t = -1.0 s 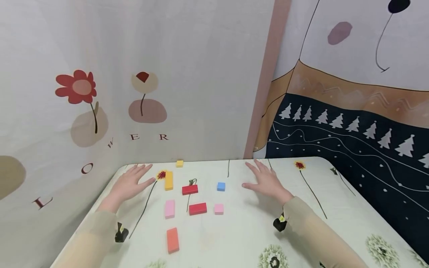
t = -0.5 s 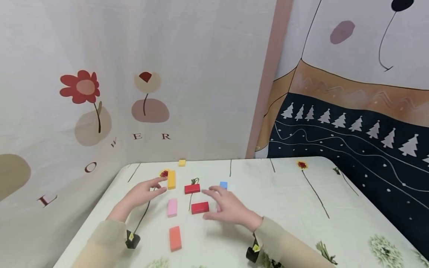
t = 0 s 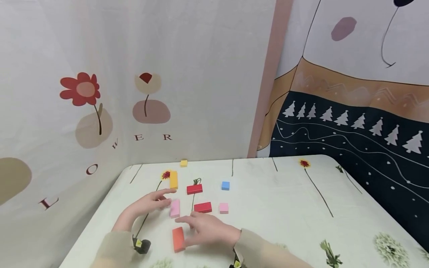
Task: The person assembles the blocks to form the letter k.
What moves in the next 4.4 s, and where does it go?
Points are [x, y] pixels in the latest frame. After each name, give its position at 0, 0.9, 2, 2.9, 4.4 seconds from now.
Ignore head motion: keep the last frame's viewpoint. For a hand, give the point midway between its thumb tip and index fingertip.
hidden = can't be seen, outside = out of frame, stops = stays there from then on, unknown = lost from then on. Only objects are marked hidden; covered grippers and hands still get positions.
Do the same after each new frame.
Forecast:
orange rectangular block: [178, 239] [179, 242] [176, 236] [173, 231] [171, 226]
right hand: [171, 235] [166, 247] [164, 240] [162, 233] [159, 227]

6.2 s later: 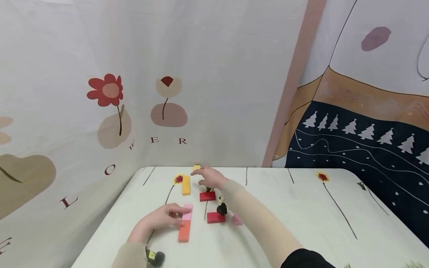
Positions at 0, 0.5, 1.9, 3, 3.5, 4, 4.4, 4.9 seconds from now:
long yellow block: [186, 185] [186, 185] [195, 185] [194, 185] [195, 188] [193, 191] [191, 194] [191, 195]
right hand: [189, 181] [182, 184] [189, 186] [189, 186] [188, 190] [187, 191] stops

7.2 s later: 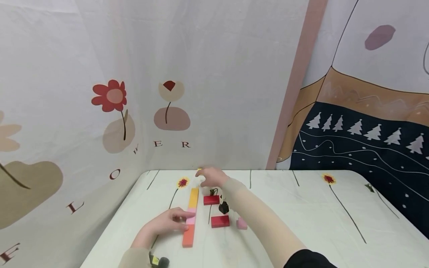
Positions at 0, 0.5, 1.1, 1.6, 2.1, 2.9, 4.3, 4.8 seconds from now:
small yellow square block: [199, 170] [199, 170] [199, 170] [201, 171] [201, 172] [199, 172] [197, 177] [197, 180]

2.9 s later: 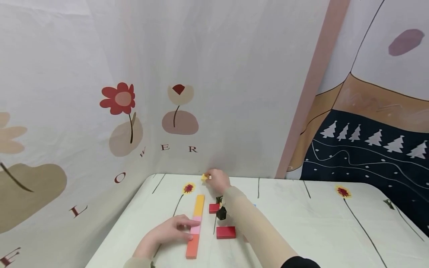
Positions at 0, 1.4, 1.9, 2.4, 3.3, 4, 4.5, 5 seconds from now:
small yellow square block: [205, 178] [204, 183] [203, 186] [203, 189] stops
right hand: [199, 179] [197, 184] [197, 187] [197, 190] [196, 193] [196, 194] [195, 193] [200, 194]

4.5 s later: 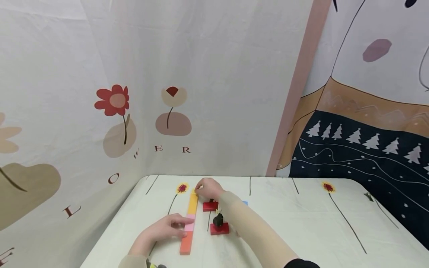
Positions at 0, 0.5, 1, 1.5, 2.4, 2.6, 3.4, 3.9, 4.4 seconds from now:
right hand: [189, 193] [194, 193] [200, 203] [207, 214] [211, 229] [211, 229] [210, 226] [206, 225] [204, 227]

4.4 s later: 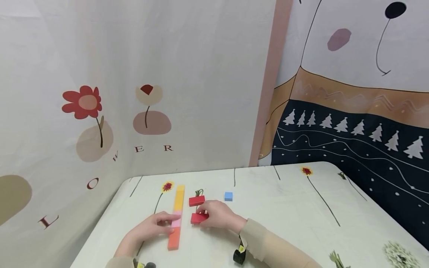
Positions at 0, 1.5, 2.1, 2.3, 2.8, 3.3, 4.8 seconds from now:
red rectangular block: [200, 218] [193, 222] stops
right hand: [190, 222] [184, 226] [182, 226] [182, 226] [181, 227] [181, 226] [190, 202]

